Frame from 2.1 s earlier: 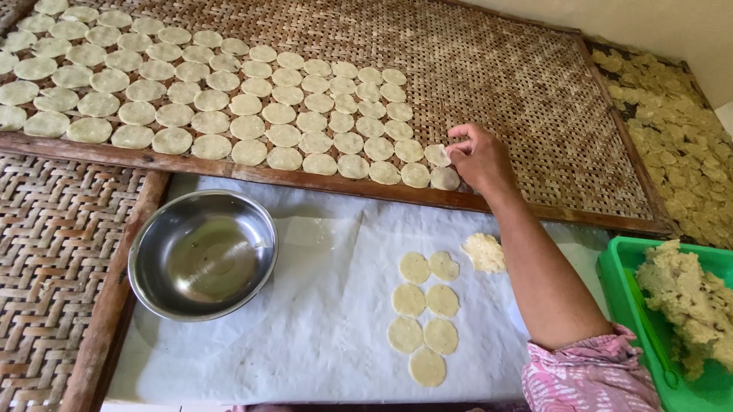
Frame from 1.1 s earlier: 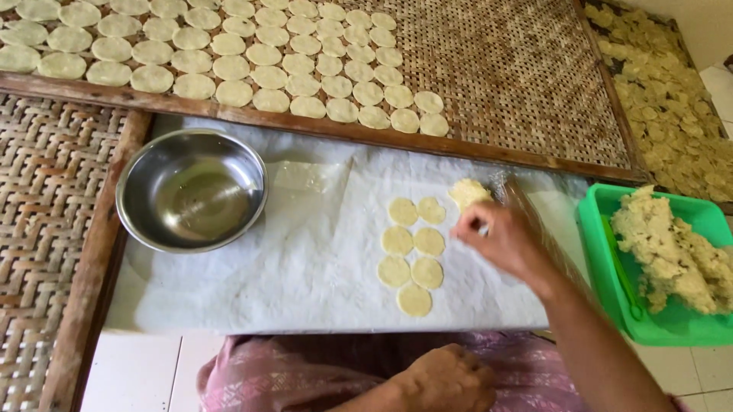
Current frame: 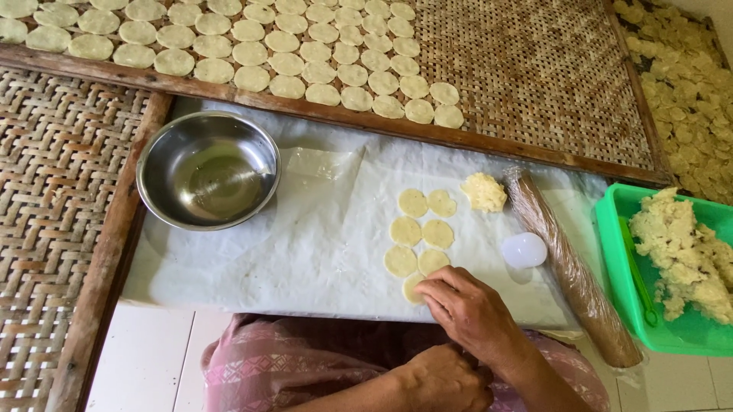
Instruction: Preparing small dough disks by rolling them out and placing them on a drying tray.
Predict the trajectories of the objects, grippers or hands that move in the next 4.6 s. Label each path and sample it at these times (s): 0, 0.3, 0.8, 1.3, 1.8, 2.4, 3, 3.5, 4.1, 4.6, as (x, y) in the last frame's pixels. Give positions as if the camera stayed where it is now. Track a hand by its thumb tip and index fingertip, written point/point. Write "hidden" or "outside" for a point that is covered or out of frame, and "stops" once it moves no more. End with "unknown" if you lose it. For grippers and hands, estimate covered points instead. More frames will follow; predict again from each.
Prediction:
small pale dough disk: (416, 288) (417, 288) (415, 278) (468, 251) (457, 270) (475, 182) (431, 76) (436, 79) (431, 67) (436, 74)
left hand: (474, 402)/(471, 397) (469, 405)/(462, 401) (472, 402)/(464, 395) (428, 317)/(443, 292) (443, 268)/(449, 240) (440, 243)/(435, 212) (439, 249)/(447, 233) stops
right hand: (426, 301)/(422, 287) (426, 314)/(424, 294) (431, 290)/(430, 282) (490, 252)/(485, 239) (474, 263)/(467, 253) (488, 173)/(487, 163) (445, 75)/(445, 63) (449, 79)/(450, 66) (445, 67)/(444, 54) (448, 79)/(450, 65)

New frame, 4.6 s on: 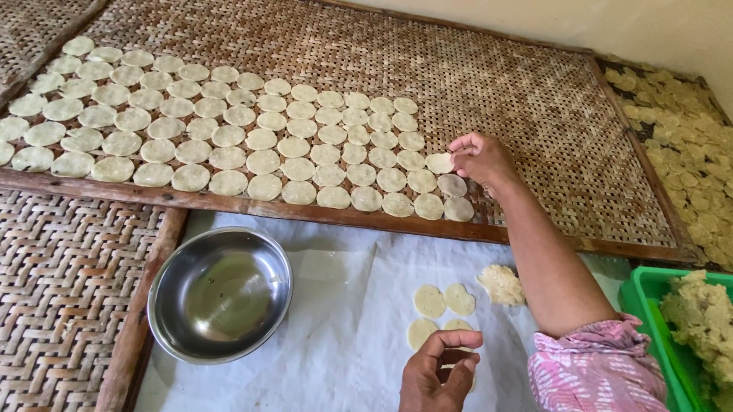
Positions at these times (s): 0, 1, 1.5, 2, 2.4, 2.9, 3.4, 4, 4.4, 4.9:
left hand: (465, 366)/(476, 344) (438, 343)/(446, 324) (406, 325)/(410, 303) (417, 336)/(426, 315) (418, 338)/(427, 316) (418, 339)/(428, 318) (422, 339)/(429, 318) (423, 342)/(433, 321) (426, 345)/(436, 324) (441, 348)/(449, 325)
right hand: (452, 162)/(452, 149) (455, 167)/(453, 159) (474, 333)/(484, 329) (454, 404)/(469, 383) (463, 386)/(455, 366) (484, 384)/(484, 372) (479, 404)/(476, 387) (477, 410)/(473, 388) (470, 389)/(471, 375) (492, 363)/(482, 353)

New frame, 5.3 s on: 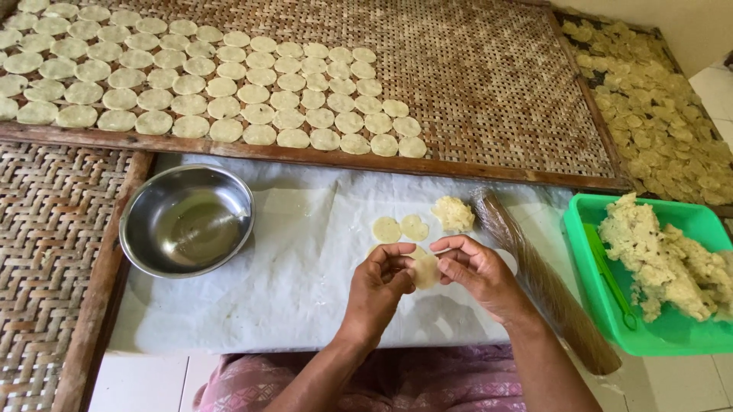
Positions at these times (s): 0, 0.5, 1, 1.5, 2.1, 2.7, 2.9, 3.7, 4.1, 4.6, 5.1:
small pale dough disk: (423, 270) (429, 245) (408, 103) (400, 96) stops
left hand: (411, 273)/(413, 251) (412, 258)/(408, 235) (433, 267)/(434, 251) (432, 265)/(434, 252) (435, 266)/(435, 252) (435, 266)/(435, 253) (429, 266)/(432, 252) (366, 231)/(367, 213) (371, 236)/(373, 216) (374, 237)/(378, 219) (380, 240)/(386, 224)
right hand: (442, 265)/(433, 250) (451, 238)/(443, 220) (416, 99)/(415, 87) (412, 94)/(411, 85) (416, 96)/(416, 87) (412, 95)/(414, 86) (413, 94)/(413, 89) (432, 251)/(441, 244) (430, 263)/(424, 254) (423, 261)/(414, 251) (426, 267)/(415, 254)

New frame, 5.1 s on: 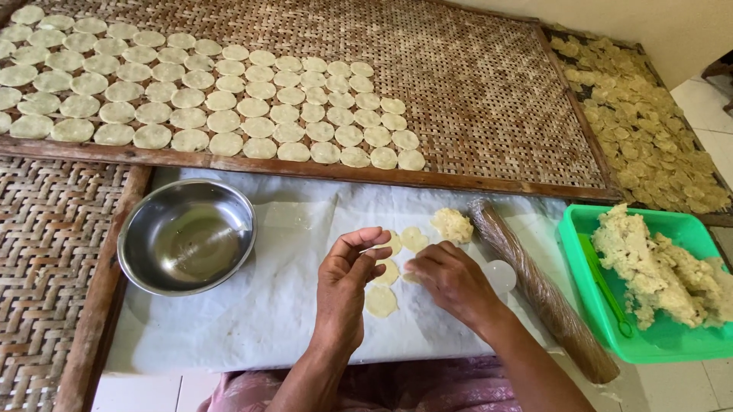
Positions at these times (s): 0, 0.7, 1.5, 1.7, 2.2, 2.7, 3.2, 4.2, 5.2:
small pale dough disk: (411, 274) (416, 269) (424, 286) (418, 282) (422, 125) (392, 93) (394, 92) (394, 94) (384, 97)
left hand: (373, 251)/(379, 234) (382, 270)/(391, 255) (404, 265)/(414, 252) (402, 261)/(407, 246) (409, 270)/(413, 248) (423, 285)/(424, 274) (423, 280)/(425, 271) (425, 284)/(427, 274) (333, 231)/(334, 229)
right hand: (419, 276)/(408, 264) (429, 292)/(422, 275) (437, 281)/(431, 263) (435, 275)/(434, 264) (431, 126)/(429, 115) (403, 94)/(402, 81) (405, 93)/(402, 81) (407, 93)/(402, 84) (419, 130)/(426, 126)

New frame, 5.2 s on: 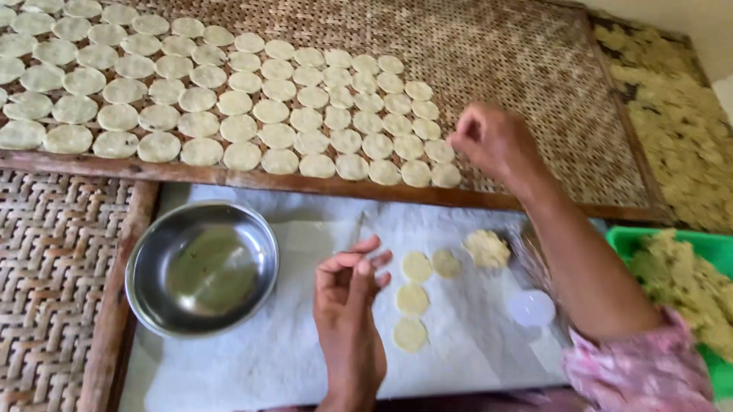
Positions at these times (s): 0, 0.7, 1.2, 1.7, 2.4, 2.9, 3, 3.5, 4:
small pale dough disk: (412, 300) (412, 300) (412, 300) (412, 300) (414, 290) (424, 290) (426, 289) (439, 288) (433, 282)
left hand: (363, 267)/(362, 261) (371, 271)/(383, 259) (381, 274)/(386, 259) (385, 275)/(390, 260) (387, 277)/(394, 261) (388, 279)/(397, 263) (389, 277)/(398, 263) (399, 277)/(402, 255) (404, 281)/(414, 260)
right hand: (453, 140)/(462, 136) (442, 313)/(436, 308) (419, 306)/(427, 299) (412, 298)/(412, 284) (421, 296)/(419, 284) (411, 300)/(421, 300) (423, 299)/(430, 298) (458, 296)/(452, 276) (455, 275)/(441, 266)

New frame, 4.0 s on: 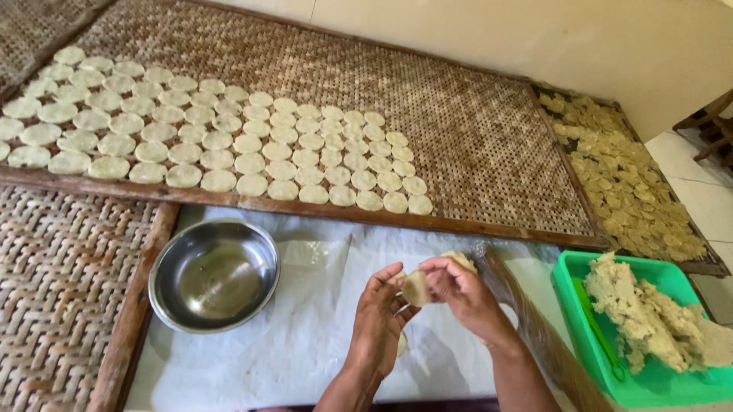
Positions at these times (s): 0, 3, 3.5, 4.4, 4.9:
small pale dough disk: (416, 288) (393, 120) (393, 120) (394, 136) (394, 136)
right hand: (433, 278)/(422, 273) (403, 124)/(401, 115) (404, 122)/(401, 116) (441, 230)/(447, 229) (421, 295)/(420, 289)

